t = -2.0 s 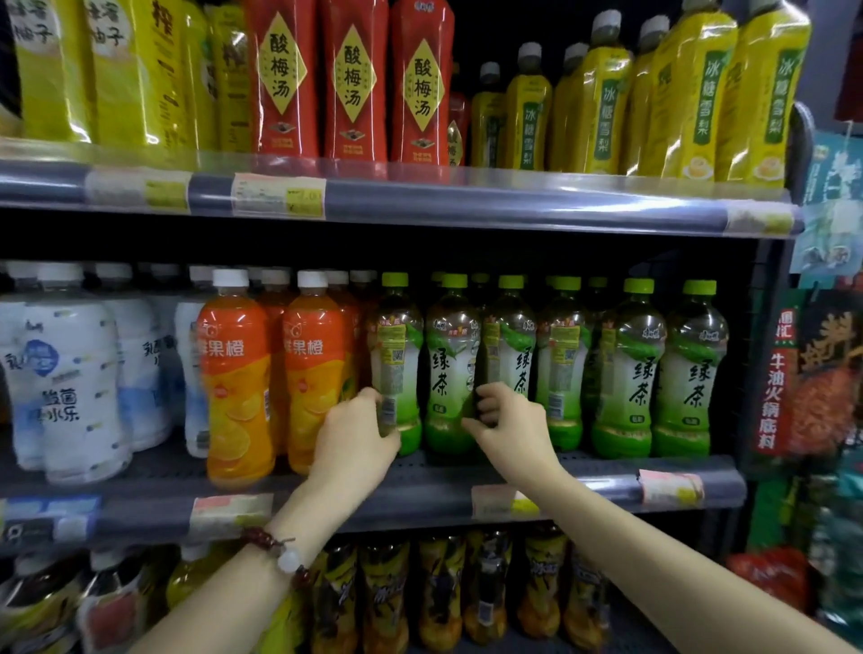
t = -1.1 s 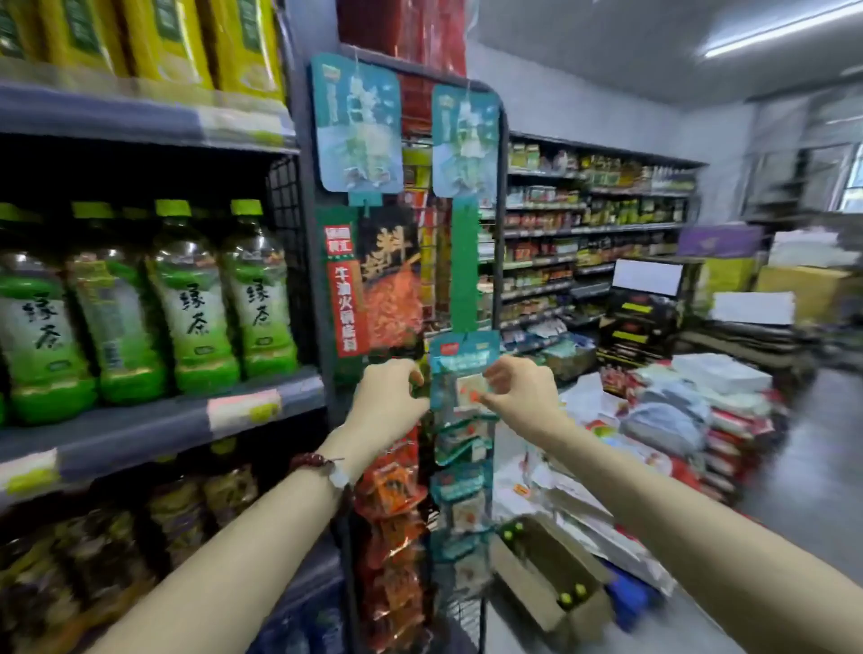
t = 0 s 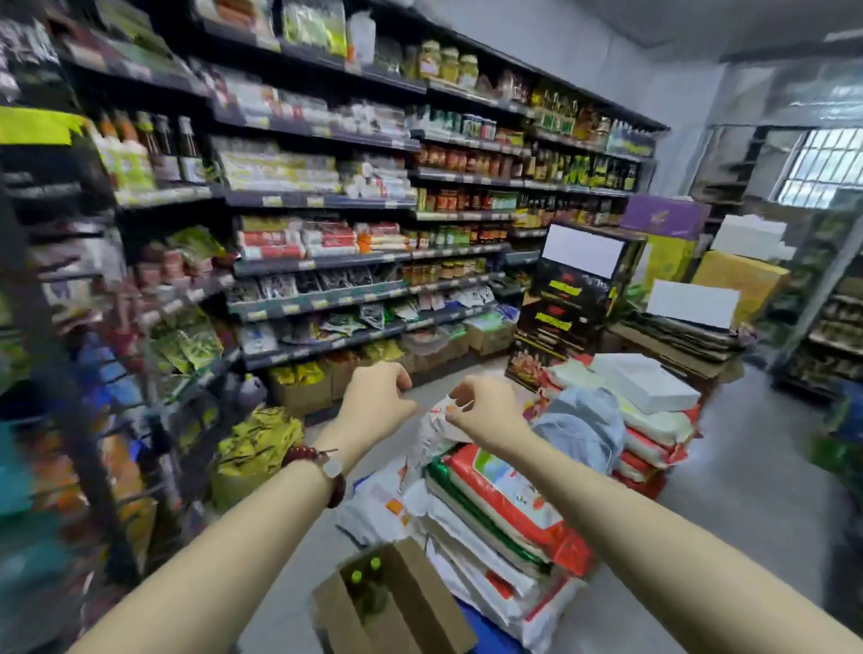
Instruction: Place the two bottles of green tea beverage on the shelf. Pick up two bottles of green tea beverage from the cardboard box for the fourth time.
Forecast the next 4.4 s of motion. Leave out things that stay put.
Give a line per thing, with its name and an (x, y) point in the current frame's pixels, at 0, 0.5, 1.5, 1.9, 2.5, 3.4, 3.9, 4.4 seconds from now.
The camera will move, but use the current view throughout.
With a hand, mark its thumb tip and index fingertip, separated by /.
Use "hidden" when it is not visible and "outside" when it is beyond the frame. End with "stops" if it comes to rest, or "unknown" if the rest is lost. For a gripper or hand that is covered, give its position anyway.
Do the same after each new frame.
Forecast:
green tea bottle with green cap: (361, 593) (361, 593) (361, 593) (362, 587) (360, 583) (380, 525) (383, 368) (359, 303)
green tea bottle with green cap: (379, 584) (379, 584) (379, 584) (380, 583) (379, 581) (397, 514) (408, 360) (401, 284)
left hand: (412, 398)/(409, 384) (413, 433)/(408, 426) (369, 575)/(362, 570) (371, 583)/(353, 568) (369, 574)/(359, 569) (388, 500)/(382, 497) (395, 328)/(389, 322) (379, 215)/(343, 211)
right hand: (449, 411)/(453, 397) (456, 432)/(453, 426) (390, 567)/(390, 562) (382, 571)/(383, 558) (373, 570)/(372, 560) (388, 499)/(391, 496) (393, 324)/(391, 327) (374, 206)/(364, 214)

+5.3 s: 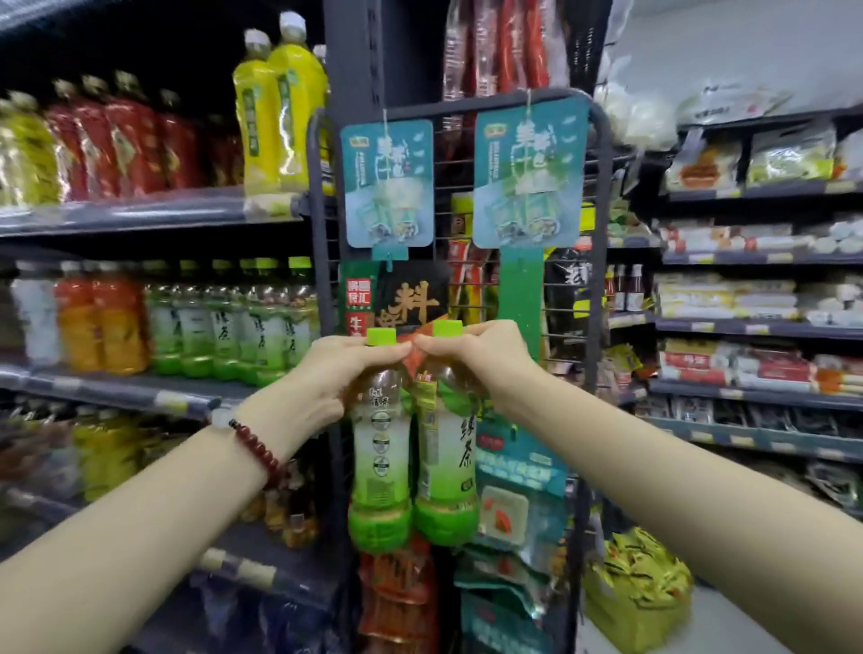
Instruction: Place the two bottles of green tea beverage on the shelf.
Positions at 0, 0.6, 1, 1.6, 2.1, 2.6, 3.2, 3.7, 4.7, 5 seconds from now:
green tea bottle with green cap: (380, 445) (195, 387) (116, 338) (79, 303) (76, 310) (99, 312) (114, 318) (112, 317) (90, 320) (90, 320)
green tea bottle with green cap: (446, 437) (291, 393) (225, 346) (199, 322) (216, 332) (233, 330) (238, 334) (245, 332) (234, 327) (234, 327)
left hand: (418, 354)/(408, 350) (235, 320)/(233, 319) (160, 279)/(154, 276) (120, 257)/(112, 251) (114, 270)/(127, 261) (128, 346)/(141, 316) (138, 351)/(149, 322) (139, 348)/(150, 324) (218, 398)/(234, 389) (312, 465)/(327, 449)
right hand: (412, 342)/(435, 359) (227, 310)/(263, 328) (147, 272)/(178, 290) (102, 251)/(150, 258) (125, 260)/(178, 257) (139, 335)/(194, 307) (145, 341)/(192, 312) (142, 342)/(189, 326) (269, 416)/(293, 393) (365, 491)/(396, 471)

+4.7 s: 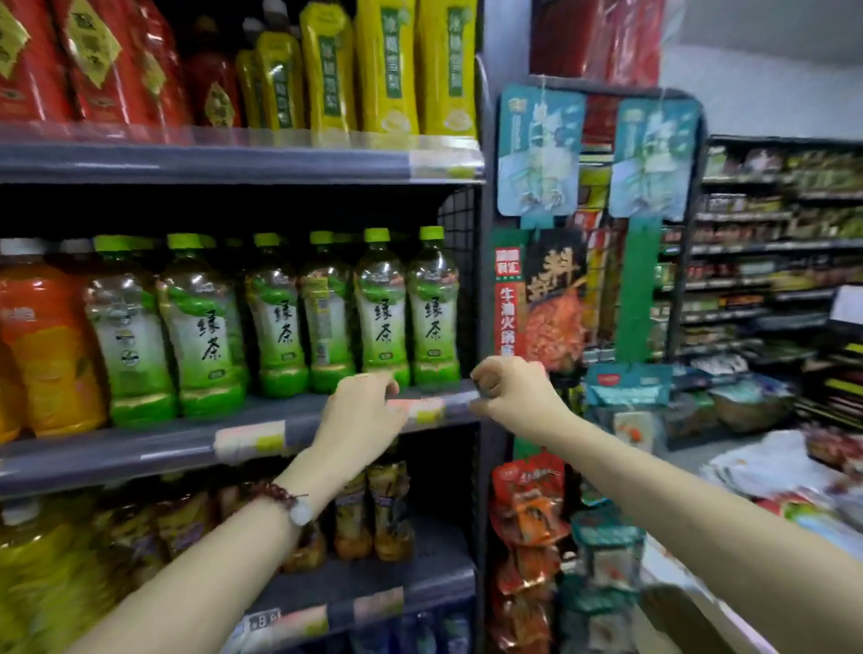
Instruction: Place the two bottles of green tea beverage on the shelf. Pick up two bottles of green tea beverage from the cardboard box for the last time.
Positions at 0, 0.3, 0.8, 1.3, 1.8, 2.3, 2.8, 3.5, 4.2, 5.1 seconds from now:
green tea bottle with green cap: hidden outside outside outside outside outside outside outside outside (737, 584)
green tea bottle with green cap: hidden outside outside outside outside outside outside outside outside (767, 588)
left hand: (407, 401)/(398, 390) (574, 430)/(562, 415) (752, 451)/(742, 442) (791, 435)/(787, 436) (791, 466)/(785, 469) (744, 587)/(739, 585) outside outside outside (752, 571)/(735, 567)
right hand: (471, 405)/(473, 377) (619, 436)/(622, 414) (810, 477)/(812, 461) (839, 454)/(839, 447) (822, 480)/(828, 479) (760, 594)/(762, 589) outside outside outside (754, 579)/(758, 573)

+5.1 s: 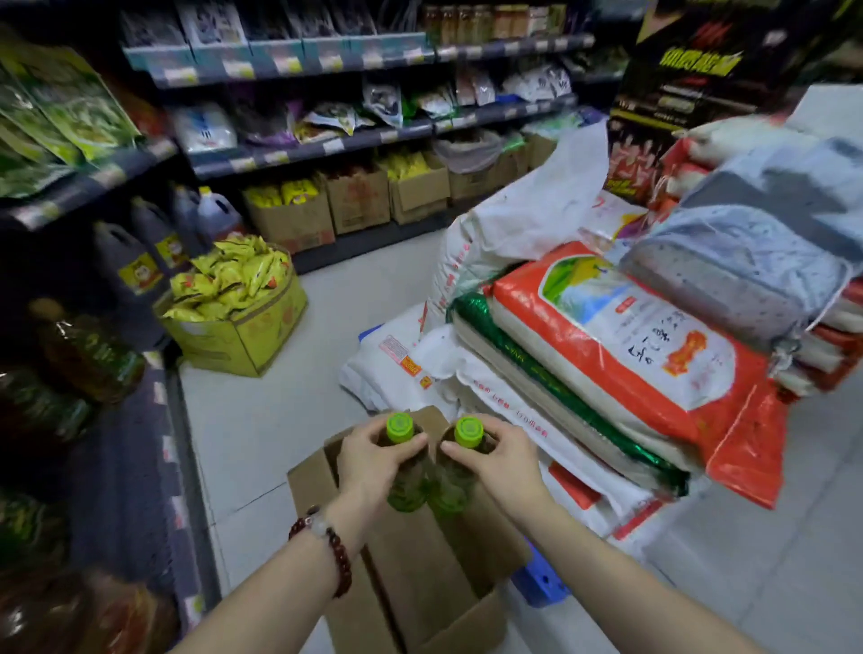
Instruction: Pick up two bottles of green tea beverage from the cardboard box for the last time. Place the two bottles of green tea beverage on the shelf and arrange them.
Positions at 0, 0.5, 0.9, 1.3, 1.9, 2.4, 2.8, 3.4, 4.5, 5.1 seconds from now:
green tea bottle with green cap: (406, 468) outside hidden hidden hidden hidden hidden hidden hidden hidden
green tea bottle with green cap: (457, 469) outside hidden hidden hidden hidden hidden hidden hidden hidden
left hand: (437, 435)/(418, 424) outside unknown
right hand: (443, 448)/(449, 437) outside unknown

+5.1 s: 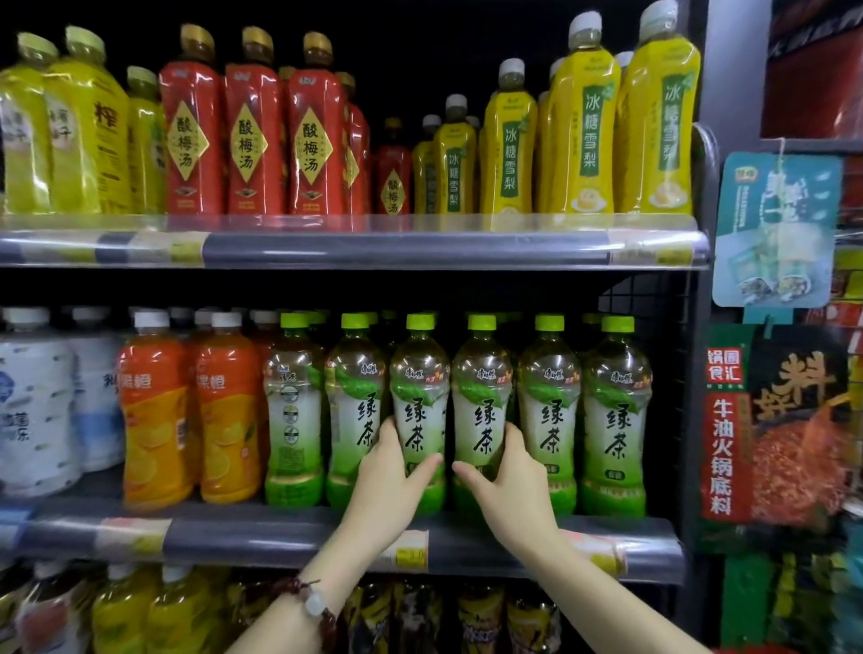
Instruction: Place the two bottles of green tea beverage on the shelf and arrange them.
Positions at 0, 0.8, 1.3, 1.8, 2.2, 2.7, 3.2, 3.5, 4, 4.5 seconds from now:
left hand: (441, 447)/(389, 406) (434, 455)/(388, 416) (388, 478)/(382, 439) (282, 441)/(269, 416) (306, 441)/(289, 424) (303, 447)/(278, 418) (306, 449)/(280, 433) (308, 453)/(283, 426) (312, 455)/(278, 436) (283, 445)/(266, 438)
right hand: (456, 456)/(484, 420) (460, 469)/(512, 415) (464, 488)/(481, 452) (324, 450)/(359, 405) (338, 441)/(383, 400) (335, 447)/(380, 408) (329, 451)/(377, 411) (330, 456)/(379, 411) (341, 483)/(370, 420) (355, 480)/(374, 443)

